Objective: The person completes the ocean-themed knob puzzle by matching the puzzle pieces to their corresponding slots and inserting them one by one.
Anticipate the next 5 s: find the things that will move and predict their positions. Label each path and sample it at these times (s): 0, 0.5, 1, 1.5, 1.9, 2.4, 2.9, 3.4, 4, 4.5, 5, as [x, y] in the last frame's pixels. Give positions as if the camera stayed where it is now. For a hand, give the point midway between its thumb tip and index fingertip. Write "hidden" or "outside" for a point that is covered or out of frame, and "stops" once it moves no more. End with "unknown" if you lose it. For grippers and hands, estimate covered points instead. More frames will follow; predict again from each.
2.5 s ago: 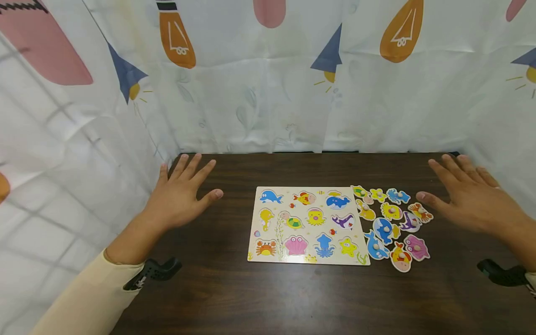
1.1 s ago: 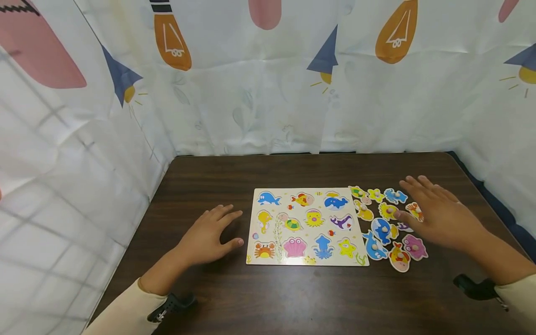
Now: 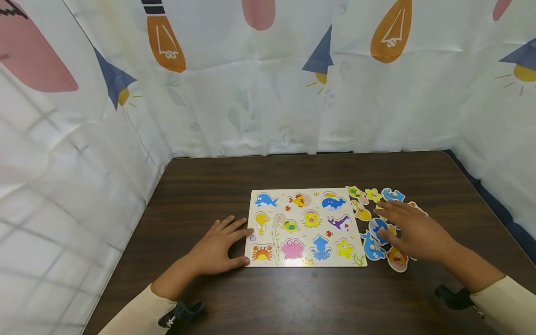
light blue dolphin puzzle piece: [373, 247] [373, 247] [372, 247] [372, 246] [371, 241] [360, 229] [349, 218] [338, 210] [328, 205] [319, 202] [311, 201]
right hand: [371, 226] [367, 241] [366, 253] [366, 254] [366, 246] [356, 235] [344, 225] [333, 217] [322, 210] [312, 209] [305, 207]

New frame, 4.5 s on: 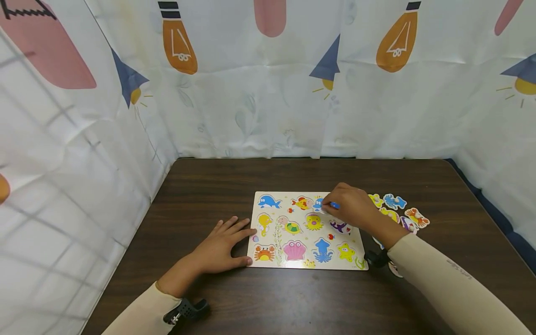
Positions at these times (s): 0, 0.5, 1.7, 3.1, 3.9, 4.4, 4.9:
light blue dolphin puzzle piece: [322, 205] [315, 203] [298, 200] [280, 201] [270, 201] [266, 202] [265, 202]
right hand: [315, 211] [308, 209] [290, 204] [273, 203] [263, 202] [259, 203] [256, 203]

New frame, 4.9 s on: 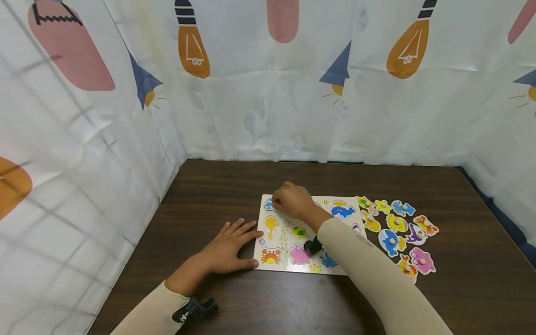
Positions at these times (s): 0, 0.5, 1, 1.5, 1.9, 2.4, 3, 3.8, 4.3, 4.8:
right hand: [264, 205] [264, 205] [265, 204] [278, 206] [296, 208] [316, 210] [339, 214] [368, 226] [383, 237] [390, 249]

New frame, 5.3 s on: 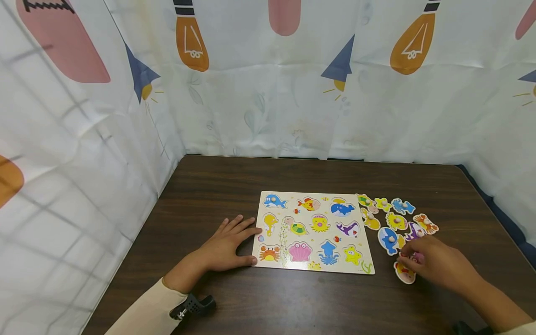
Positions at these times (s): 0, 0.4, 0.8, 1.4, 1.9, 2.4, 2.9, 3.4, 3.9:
orange and yellow fish puzzle piece: [405, 270] [405, 269] [405, 269] [398, 261] [394, 260] [383, 236] [370, 223] [359, 217] [348, 212]
right hand: [396, 265] [399, 272] [399, 274] [393, 270] [391, 268] [379, 245] [364, 230] [352, 222] [341, 218]

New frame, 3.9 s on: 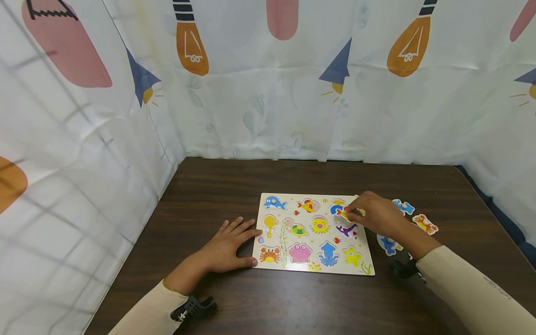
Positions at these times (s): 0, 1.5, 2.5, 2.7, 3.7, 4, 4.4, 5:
orange and yellow fish puzzle piece: [348, 213] [321, 206] [313, 206] [310, 205] stops
right hand: [341, 219] [315, 209] [304, 208] [302, 208] [299, 209] [302, 210] [316, 211] [334, 216]

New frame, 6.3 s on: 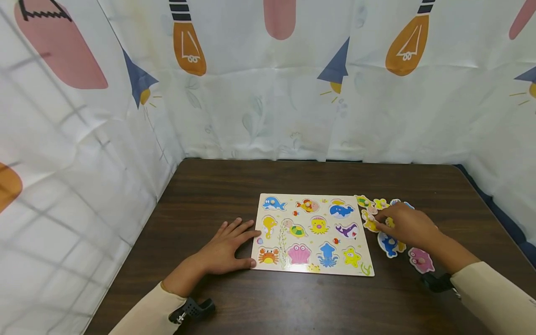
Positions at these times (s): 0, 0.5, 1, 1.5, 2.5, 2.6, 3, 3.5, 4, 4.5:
dark blue whale puzzle piece: [389, 244] [389, 244] [389, 243] [390, 243] [383, 227] [381, 225] [371, 219] [361, 215] [353, 213] [345, 211]
right hand: [369, 229] [380, 239] [385, 248] [386, 247] [381, 233] [378, 230] [368, 224] [357, 218] [348, 215] [340, 213]

